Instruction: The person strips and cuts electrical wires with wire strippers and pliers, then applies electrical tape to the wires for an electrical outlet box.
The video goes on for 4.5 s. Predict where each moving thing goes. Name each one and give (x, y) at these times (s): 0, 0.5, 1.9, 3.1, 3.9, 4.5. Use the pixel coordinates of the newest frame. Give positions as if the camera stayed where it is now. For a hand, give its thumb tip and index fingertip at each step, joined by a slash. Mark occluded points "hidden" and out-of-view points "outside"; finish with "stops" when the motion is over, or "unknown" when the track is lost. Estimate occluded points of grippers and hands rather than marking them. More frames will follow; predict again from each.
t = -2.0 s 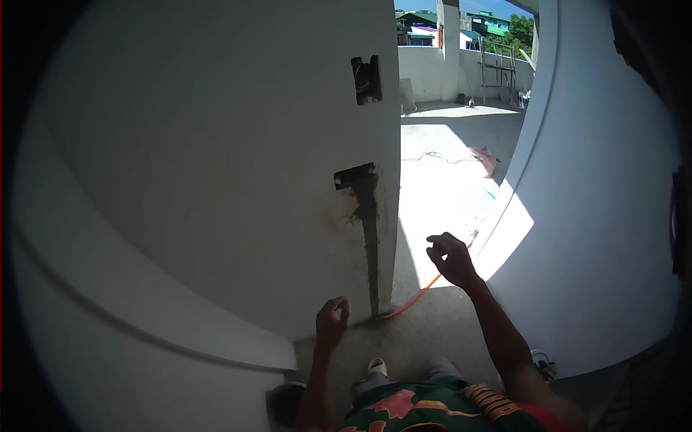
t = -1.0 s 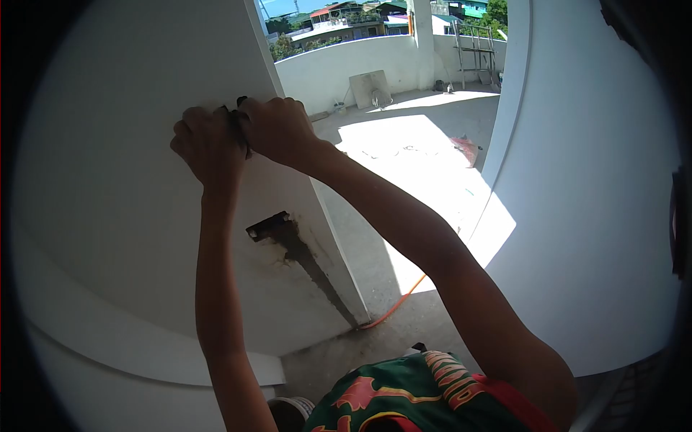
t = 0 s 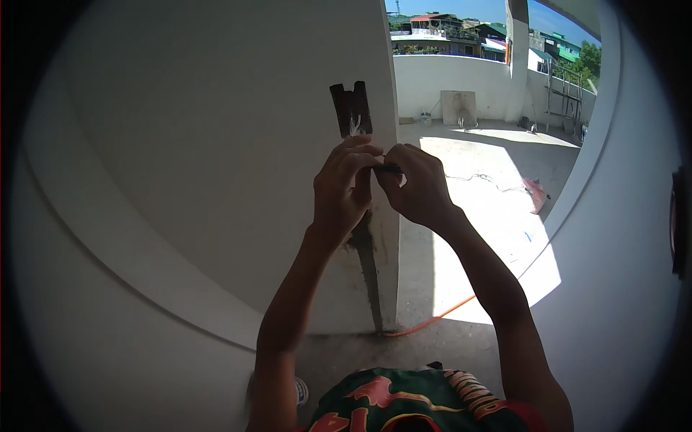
bundle of black electrical wires: (381, 166) (408, 111) (420, 149) (416, 152) (412, 161) (410, 164)
left hand: (370, 161)/(375, 160) (363, 146)/(344, 123) (370, 143)/(360, 131) (357, 156)/(338, 125) (350, 87)/(355, 91) (357, 90)/(342, 98)
right hand: (380, 170)/(389, 168) (425, 96)/(421, 114) (460, 168)/(452, 164) (452, 170)/(447, 169) (436, 185)/(429, 182) (434, 189)/(428, 185)

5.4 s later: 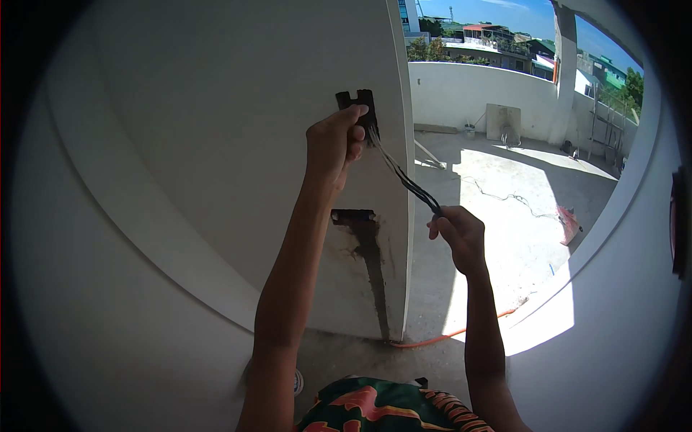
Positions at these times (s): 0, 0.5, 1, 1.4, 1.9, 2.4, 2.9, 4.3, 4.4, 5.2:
bundle of black electrical wires: (414, 188) (421, 189) (394, 188) (403, 189) (394, 204) (342, 172) (311, 85) (424, 98) (424, 100) (420, 105)
left hand: (358, 107)/(365, 114) (370, 90)/(368, 92) (372, 131)/(372, 138) (388, 190)/(371, 196) (374, 198)/(359, 198) (286, 165)/(315, 177) (253, 86)/(280, 116) (373, 155)/(373, 149) (373, 153)/(373, 148) (357, 164)/(354, 129)
right hand: (440, 219)/(435, 215) (441, 221)/(435, 215) (427, 196)/(415, 201) (374, 101)/(404, 64) (368, 97)/(397, 66) (374, 110)/(392, 74) (373, 160)/(375, 136) (440, 108)/(422, 106) (441, 108)/(421, 107) (441, 119)/(418, 114)

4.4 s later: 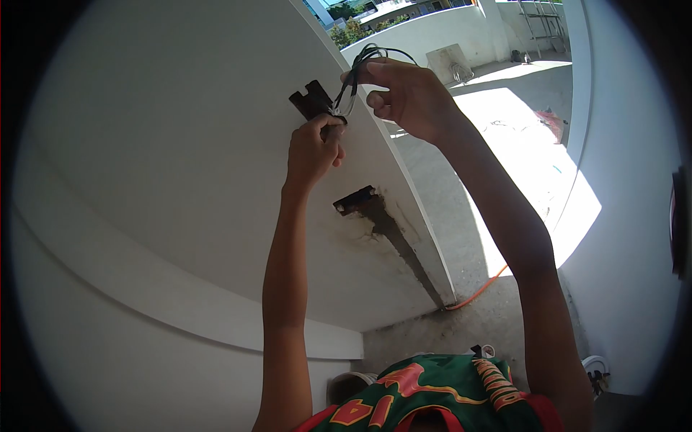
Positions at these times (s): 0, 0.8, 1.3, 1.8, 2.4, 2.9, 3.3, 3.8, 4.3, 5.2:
bundle of black electrical wires: (361, 65) (360, 71) (369, 73) (343, 75) (354, 101) (354, 101) (354, 101) (352, 164) (354, 181) (360, 171)
left hand: (343, 132)/(342, 128) (334, 149)/(317, 122) (334, 162)/(313, 131) (352, 139)/(350, 132) (379, 363)/(374, 369) (394, 316)/(395, 312) (310, 190)/(352, 171) (319, 134)/(331, 127) (329, 163)/(343, 151) (319, 183)/(330, 175)
right hand: (376, 61)/(361, 69) (381, 70)/(361, 77) (389, 78)/(369, 87) (349, 133)/(338, 111) (490, 388)/(492, 388) (466, 327)/(474, 318) (327, 124)/(313, 111) (362, 180)/(363, 195) (374, 206)/(371, 185) (382, 188)/(379, 193)

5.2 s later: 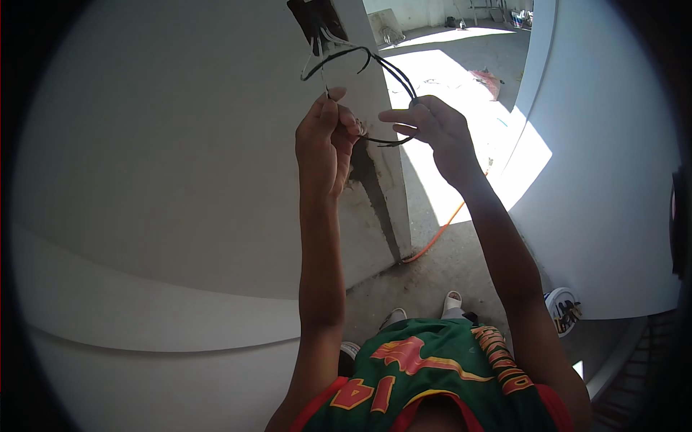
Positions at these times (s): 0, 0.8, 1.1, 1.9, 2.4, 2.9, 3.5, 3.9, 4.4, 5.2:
bundle of black electrical wires: (378, 86) (360, 76) (363, 78) (350, 94) (345, 95) (346, 80) (345, 68) (349, 61) (345, 72) (351, 57)
left hand: (327, 99)/(340, 91) (345, 166)/(346, 148) (339, 167)/(342, 149) (360, 130)/(366, 128) (370, 124)/(370, 121) (367, 129)/(363, 129) (317, 131)/(334, 114) (305, 134)/(326, 120) (356, 95)/(361, 93) (285, 128)/(331, 125)
right hand: (416, 103)/(402, 112) (427, 118)/(412, 122) (426, 120)/(411, 129) (389, 150)/(382, 162) (388, 148)/(382, 150) (426, 115)/(418, 113) (412, 148)/(408, 142) (410, 153)/(406, 148) (399, 163)/(393, 157) (405, 118)/(403, 119)

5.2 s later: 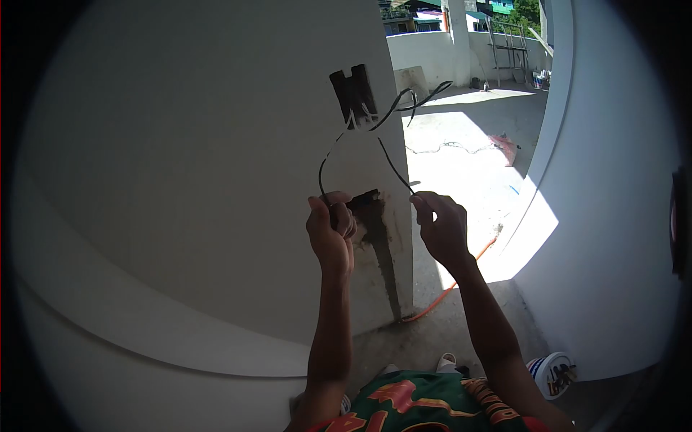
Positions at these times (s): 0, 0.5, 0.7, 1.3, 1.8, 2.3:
bundle of black electrical wires: (378, 138) (368, 160) (365, 157) (376, 163) (385, 173) (384, 162)
left hand: (314, 196)/(354, 198) (382, 209)/(393, 217) (375, 204)/(390, 219) (410, 217)/(406, 214) (342, 154)/(369, 156) (375, 138)/(385, 149)
right hand: (418, 199)/(416, 198) (402, 243)/(398, 233) (385, 191)/(386, 145) (380, 182)/(384, 173) (404, 183)/(387, 202) (405, 194)/(397, 198)

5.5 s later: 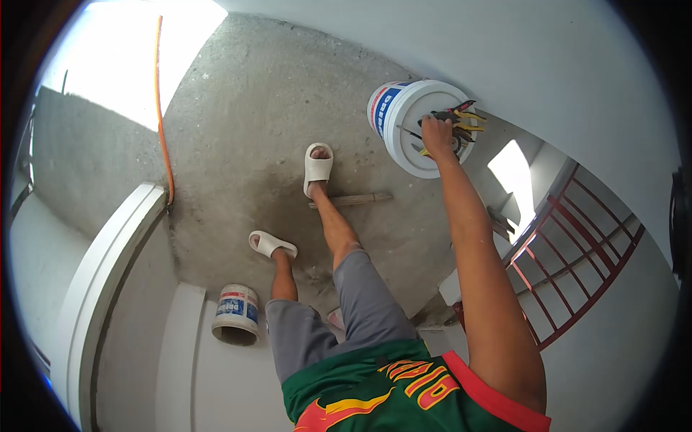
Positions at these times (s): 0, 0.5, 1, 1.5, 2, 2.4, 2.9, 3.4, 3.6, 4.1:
yellow-handled pliers: hidden hidden (436, 145) (154, 390) (171, 430) hidden hidden hidden hidden hidden

